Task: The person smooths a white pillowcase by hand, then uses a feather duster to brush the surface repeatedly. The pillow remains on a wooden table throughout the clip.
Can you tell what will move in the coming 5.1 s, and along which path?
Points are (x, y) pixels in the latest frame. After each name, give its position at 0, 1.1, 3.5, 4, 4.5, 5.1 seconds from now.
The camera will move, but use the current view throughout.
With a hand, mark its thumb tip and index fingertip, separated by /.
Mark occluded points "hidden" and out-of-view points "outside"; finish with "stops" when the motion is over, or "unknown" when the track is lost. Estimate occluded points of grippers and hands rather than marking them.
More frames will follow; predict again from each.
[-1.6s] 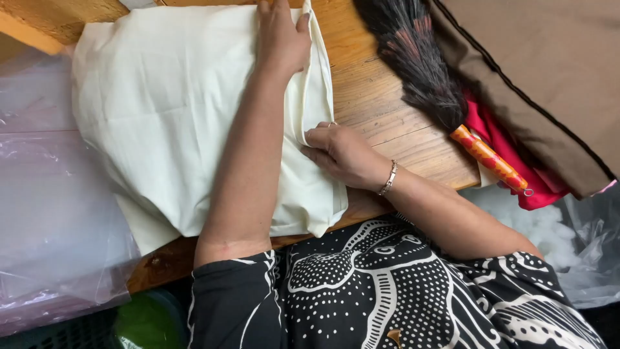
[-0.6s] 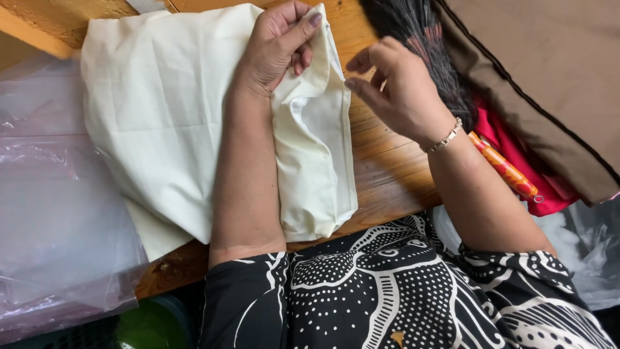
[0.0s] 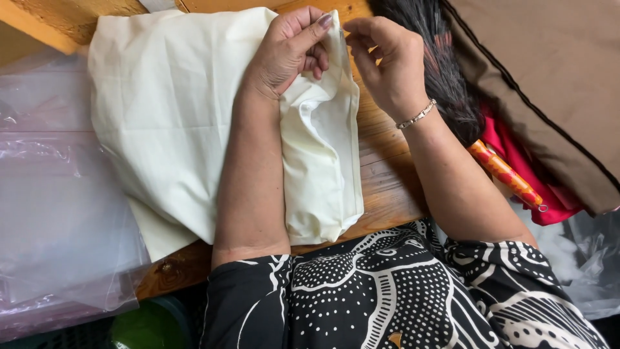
white pillow in pillowcase: (215, 128) (218, 126) (215, 122) (231, 125) (325, 150) (343, 155)
left hand: (331, 21)/(331, 31) (344, 24)/(334, 46) unknown
right hand: (357, 41)/(346, 30) (350, 40)/(345, 39) (389, 212)/(390, 209) (379, 163)/(370, 161) (382, 46)/(407, 41) (347, 73)/(357, 38)

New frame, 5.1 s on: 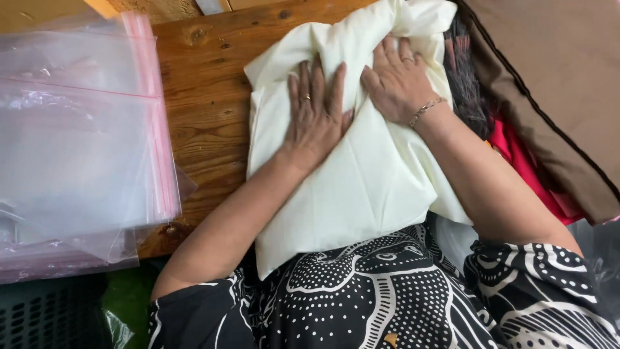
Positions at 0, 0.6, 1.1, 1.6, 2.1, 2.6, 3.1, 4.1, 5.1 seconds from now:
white pillow in pillowcase: (354, 145) (338, 139) (340, 155) (340, 156) (340, 138) (338, 121) (344, 110) (343, 108) (336, 119)
left hand: (353, 110)/(342, 66) (317, 83)/(285, 40) (331, 126)/(315, 115) (331, 110)/(315, 98) (306, 111)/(302, 98) (340, 149)/(323, 104) (341, 138)/(327, 90) (300, 160)/(268, 116) (322, 85)/(313, 49)
right hand: (366, 66)/(379, 36) (404, 51)/(406, 24) (369, 94)/(359, 79) (375, 86)/(371, 70) (375, 119)/(364, 113) (343, 136)/(342, 130) (336, 174)/(334, 123) (409, 140)/(416, 116) (358, 85)/(344, 49)

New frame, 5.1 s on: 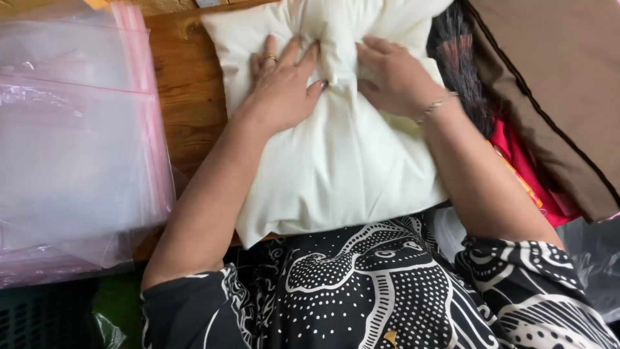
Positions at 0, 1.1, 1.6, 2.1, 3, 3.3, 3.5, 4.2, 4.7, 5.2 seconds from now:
white pillow in pillowcase: (337, 116) (326, 157) (309, 141) (321, 138) (344, 132) (322, 126) (335, 112) (318, 122) (337, 134) (340, 141)
left hand: (324, 82)/(315, 44) (318, 67)/(322, 45) (247, 77)/(233, 68) (258, 130)/(214, 95) (309, 142)/(284, 100) (308, 118)/(260, 73) (322, 128)/(282, 93) (307, 29)/(293, 2) (320, 79)/(308, 55) (312, 78)/(307, 45)
right hand: (360, 82)/(347, 45) (322, 102)/(311, 79) (371, 152)/(377, 89) unknown

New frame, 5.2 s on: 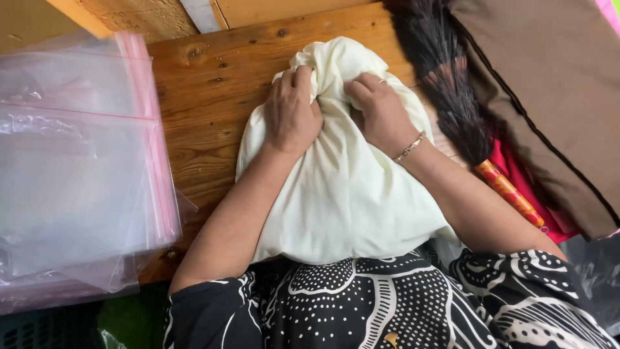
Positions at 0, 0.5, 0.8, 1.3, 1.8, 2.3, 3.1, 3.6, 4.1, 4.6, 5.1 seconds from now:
white pillow in pillowcase: (339, 160) (338, 152) (338, 150) (345, 152) (349, 142) (345, 154) (338, 139) (328, 130) (327, 132) (339, 117) (334, 102)
left hand: (310, 99)/(304, 68) (346, 120)/(299, 79) (323, 107)/(309, 104) (338, 87)/(300, 59) (278, 55)/(234, 21) (310, 89)/(301, 81) (313, 136)/(295, 127) (324, 182)/(314, 150) (315, 218)/(304, 190) (290, 184)/(277, 178) (317, 168)/(311, 150)
right hand: (351, 107)/(340, 86) (341, 112)/(329, 72) (365, 93)/(367, 85) (336, 103)/(335, 84) (413, 59)/(421, 41) (383, 92)/(388, 78) (375, 129)/(373, 102) (342, 187)/(339, 176) (393, 209)/(381, 190) (414, 167)/(414, 154) (368, 174)/(359, 146)

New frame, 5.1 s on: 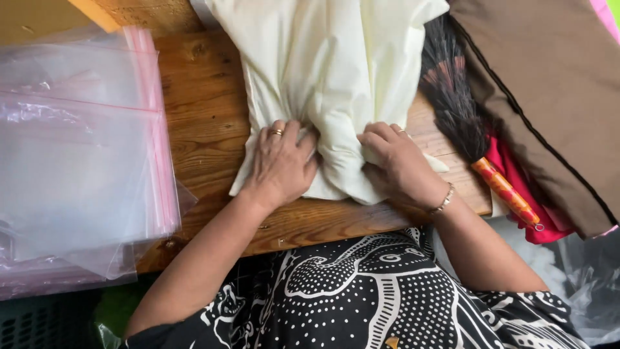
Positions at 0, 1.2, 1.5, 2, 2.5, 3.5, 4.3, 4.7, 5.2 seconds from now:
white pillow in pillowcase: (334, 97) (340, 146) (318, 153) (341, 152) (333, 155) (331, 151) (327, 137) (316, 128) (302, 122)
feather duster with orange handle: (455, 111) (455, 111) (455, 111) (455, 111) (455, 111) (455, 111) (455, 111) (455, 111) (466, 90)
left hand: (316, 162)/(311, 144) (295, 127)/(264, 95) (312, 98)/(298, 60) (351, 111)/(340, 77) (351, 148)/(351, 114) (354, 151)/(334, 79) (366, 163)/(359, 111) (316, 138)/(310, 117) (340, 126)/(318, 82)
right hand: (367, 169)/(358, 141) (378, 98)/(391, 61) (336, 176)/(346, 131) (376, 156)/(388, 140) (364, 144)/(366, 135) (352, 139)/(337, 107) (385, 112)/(382, 88) (429, 97)/(432, 79) (473, 118)/(464, 109)

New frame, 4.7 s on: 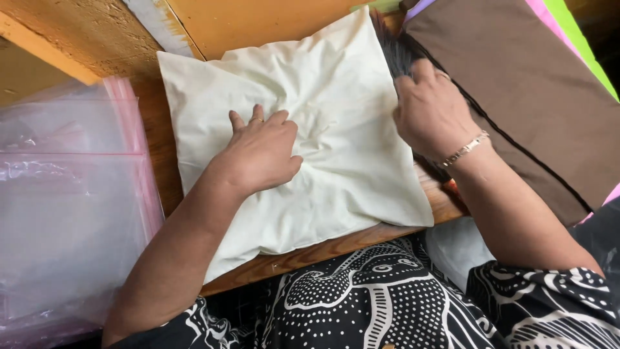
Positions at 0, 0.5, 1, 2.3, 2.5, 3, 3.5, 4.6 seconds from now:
white pillow in pillowcase: (295, 150) (281, 147) (302, 157) (302, 142) (302, 156) (300, 153) (299, 150) (308, 168)
feather duster with orange handle: (402, 66) (428, 103) (423, 116) stops
left hand: (296, 160)/(288, 140) (317, 147)/(292, 108) (352, 161)/(327, 118) (237, 100)/(218, 103) (236, 101)/(219, 105) (300, 112)/(269, 72) (276, 114)/(271, 114) (342, 136)/(324, 144)
right hand: (398, 109)/(400, 92) (444, 123)/(435, 116) (337, 111)/(331, 82) (354, 76)/(366, 69) (336, 107)/(333, 94) (355, 78)/(372, 87) (333, 138)/(336, 119) (340, 126)/(332, 113)

